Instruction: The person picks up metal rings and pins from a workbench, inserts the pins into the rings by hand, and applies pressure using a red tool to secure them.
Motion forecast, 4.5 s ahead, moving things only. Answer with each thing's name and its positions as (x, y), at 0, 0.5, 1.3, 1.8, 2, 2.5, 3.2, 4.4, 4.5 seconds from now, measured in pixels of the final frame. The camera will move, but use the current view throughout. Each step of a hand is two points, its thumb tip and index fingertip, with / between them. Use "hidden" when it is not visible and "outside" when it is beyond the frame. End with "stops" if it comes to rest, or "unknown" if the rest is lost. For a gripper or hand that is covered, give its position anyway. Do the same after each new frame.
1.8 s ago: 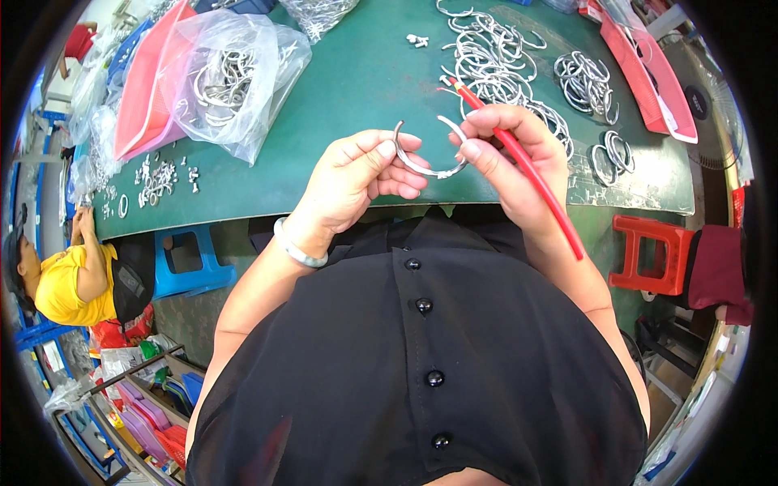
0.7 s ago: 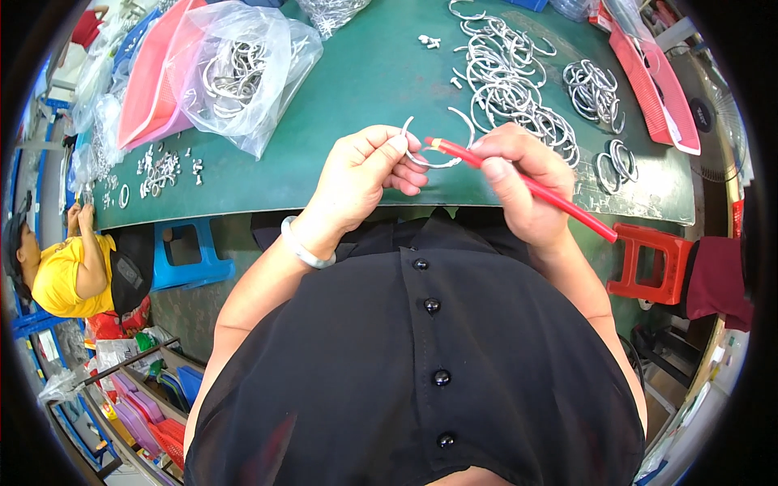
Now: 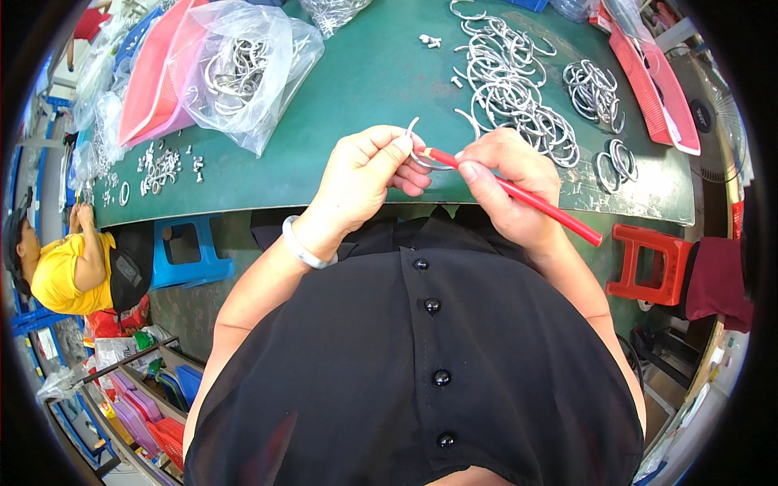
red pencil tool: (513, 191) (511, 199) (527, 184) (534, 145) (528, 142) (530, 147) (538, 161) (568, 133) (568, 129)
left hand: (409, 136)/(422, 145) (409, 137)/(424, 146) (402, 131)/(418, 140) (396, 126)/(413, 136) (395, 126)/(412, 136) (395, 129)/(413, 131) (409, 134)/(427, 132) (408, 162)/(419, 158) (410, 163)/(420, 159)
right hand: (464, 170)/(467, 168) (461, 178)/(464, 176) (485, 162)/(482, 161) (498, 123)/(491, 99) (485, 127)/(485, 99) (484, 134)/(488, 101) (489, 141)/(496, 110) (556, 126)/(566, 118) (558, 124)/(567, 116)

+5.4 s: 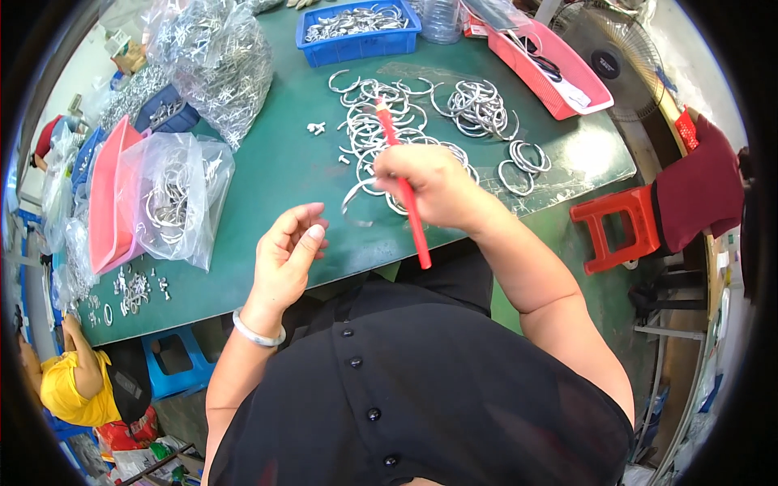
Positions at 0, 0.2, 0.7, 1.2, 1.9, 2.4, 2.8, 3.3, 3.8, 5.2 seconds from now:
red pencil tool: (402, 182) (366, 216) (512, 169) (541, 176) (397, 213) (381, 210) (378, 208) (379, 212) (377, 233) (339, 229)
open silver bangle: (363, 198) (341, 237) (342, 235) (344, 228) (316, 211) (306, 220) (305, 222) (306, 225) (304, 239) (296, 235)
small bunch of silver bangles: (523, 166) (523, 166) (525, 165) (536, 161) (539, 171) stops
left hand: (320, 229)/(322, 211) (332, 227)/(336, 217) (319, 224)/(328, 224) (318, 221)/(326, 219) (296, 231)/(303, 225) (292, 240)/(296, 225) (270, 235)/(290, 223) (287, 244)/(291, 228) (287, 252)/(283, 231) (298, 244)/(311, 231)
right hand: (384, 185)/(385, 175) (357, 222)/(358, 213) (492, 176)/(510, 158) (527, 178)/(542, 162) (352, 210)/(358, 201) (339, 212)/(344, 198) (338, 211)/(341, 195) (337, 215)/(340, 200) (340, 230)/(344, 227) (296, 229)/(302, 213)

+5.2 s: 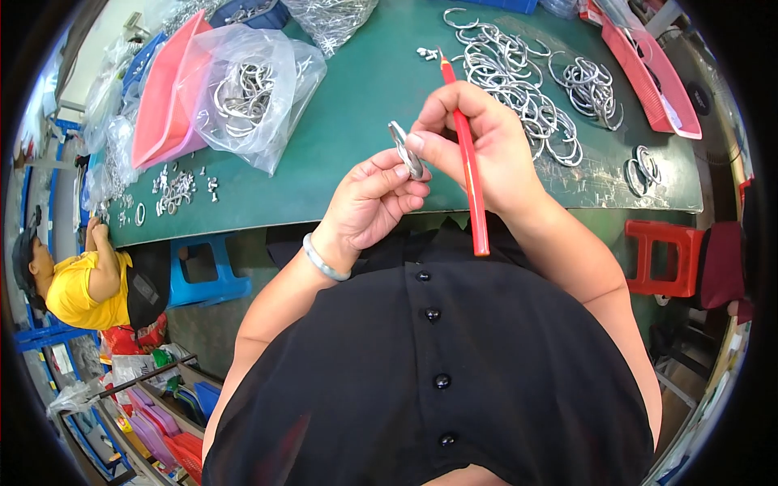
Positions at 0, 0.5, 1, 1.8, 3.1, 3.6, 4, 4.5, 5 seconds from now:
red pencil tool: (467, 154) (471, 148) (465, 174) (486, 183) (485, 198) (504, 190) (506, 189) (497, 195) (503, 186)
open silver bangle: (406, 149) (390, 173) (397, 172) (421, 154) (421, 174) (432, 163) (424, 165) (410, 178) (414, 173)
left hand: (399, 162)/(416, 152) (412, 166)/(423, 155) (419, 168)/(430, 162) (424, 169)/(439, 166) (432, 176)/(449, 163) (420, 173)/(442, 164) (418, 171)/(436, 159) (420, 171)/(435, 170) (417, 170)/(432, 166)
right hand: (417, 140)/(428, 125) (424, 131)/(434, 119) (428, 172)/(437, 155) (438, 176)/(455, 157) (441, 200)/(452, 188) (456, 182)/(470, 171) (457, 184)/(477, 169) (443, 199)/(464, 197) (453, 194)/(464, 179)

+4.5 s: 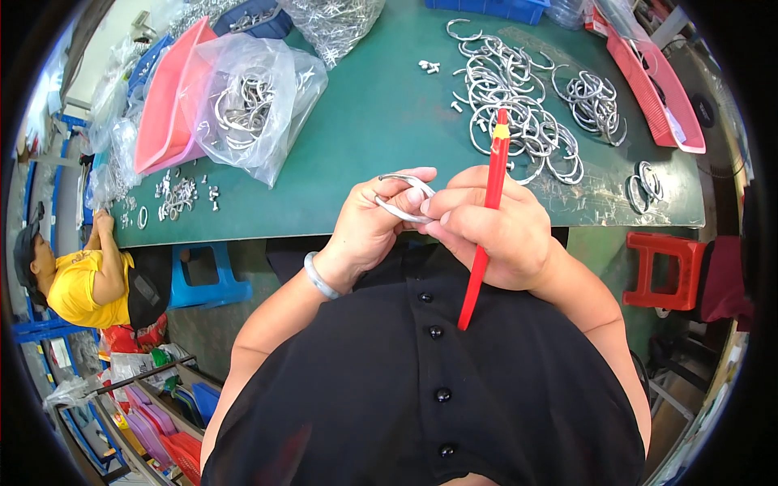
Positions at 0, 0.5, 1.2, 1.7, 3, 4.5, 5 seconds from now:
red pencil tool: (490, 219) (497, 211) (520, 190) (519, 193) (482, 205) (522, 188) (651, 199)
open silver bangle: (405, 198) (409, 194) (450, 178) (465, 183) (425, 165) (458, 161) (642, 183)
left hand: (416, 190)/(432, 188) (413, 189)/(428, 185) (417, 190)/(422, 181) (430, 199)/(434, 184) (425, 171)/(449, 166) (429, 178)/(444, 165) (421, 190)/(432, 180)
right hand: (436, 222)/(456, 222) (447, 216)/(456, 204) (486, 172)/(494, 153) (486, 177)/(492, 157) (434, 200)/(453, 184) (496, 164)/(500, 147) (653, 182)/(656, 176)

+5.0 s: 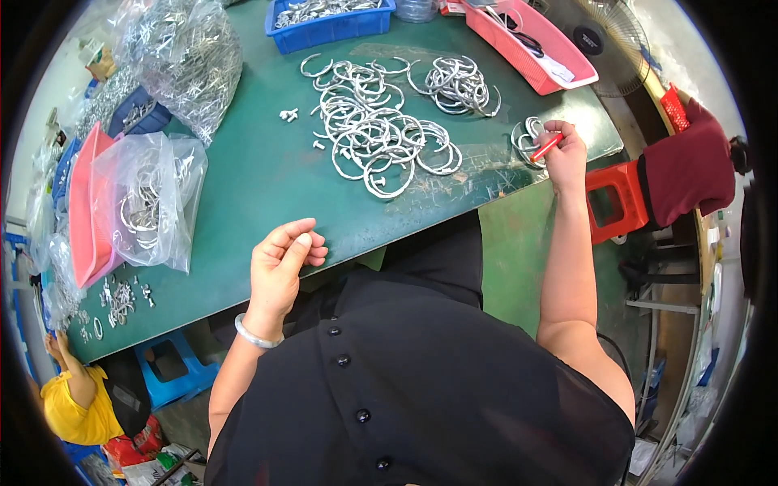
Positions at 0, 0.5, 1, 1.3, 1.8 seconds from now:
red pencil tool: (547, 147) (466, 130) (456, 128) (456, 127) (465, 111)
right hand: (543, 131)/(545, 123) (455, 127)/(463, 120) (451, 126)/(459, 119) (448, 129)/(450, 117) (454, 108)/(459, 99)

